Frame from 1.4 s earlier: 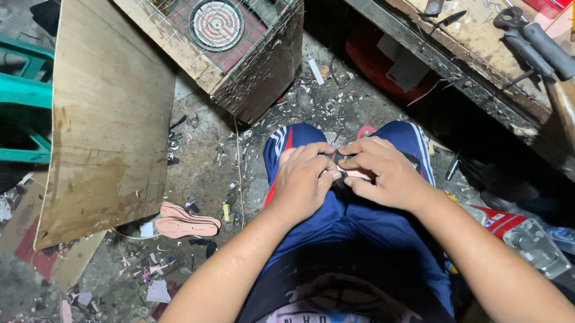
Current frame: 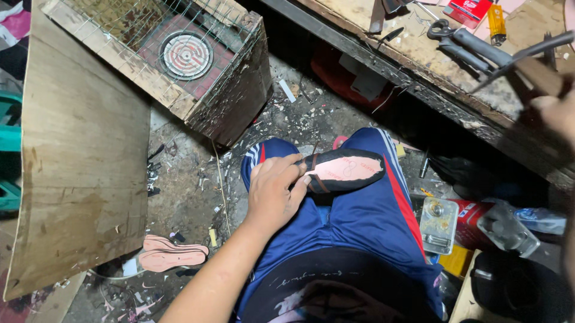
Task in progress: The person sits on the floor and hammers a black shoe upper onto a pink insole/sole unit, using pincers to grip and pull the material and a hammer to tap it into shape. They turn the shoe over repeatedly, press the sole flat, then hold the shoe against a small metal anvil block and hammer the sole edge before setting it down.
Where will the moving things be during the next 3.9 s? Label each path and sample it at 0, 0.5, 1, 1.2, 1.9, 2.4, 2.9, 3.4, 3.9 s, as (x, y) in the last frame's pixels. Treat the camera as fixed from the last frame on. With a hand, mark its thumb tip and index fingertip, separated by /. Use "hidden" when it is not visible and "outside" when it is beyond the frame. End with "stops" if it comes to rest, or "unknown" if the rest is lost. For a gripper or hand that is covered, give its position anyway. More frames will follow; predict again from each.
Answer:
black shoe with pink insole: (334, 170) (327, 171) (323, 170) (323, 170) (325, 168) (319, 171) (323, 171) (327, 168) (334, 184)
wooden-handled cobbler's hammer: (535, 72) (379, 158) (346, 181) (355, 175) (356, 169) (337, 171) (344, 165) (405, 177) (462, 118)
left hand: (307, 180)/(302, 172) (309, 180)/(304, 173) (307, 180)/(302, 170) (306, 179)/(300, 162) (307, 175)/(299, 154) (326, 192)/(304, 159) (324, 189)/(305, 157) (323, 190)/(305, 159) (319, 200)/(313, 168)
right hand: (509, 84)/(534, 68) (390, 189)/(397, 178) (357, 206)/(351, 173) (354, 200)/(356, 172) (364, 201)/(363, 179) (358, 204)/(354, 170) (366, 212)/(363, 177) (384, 209)/(385, 173) (450, 154)/(473, 121)

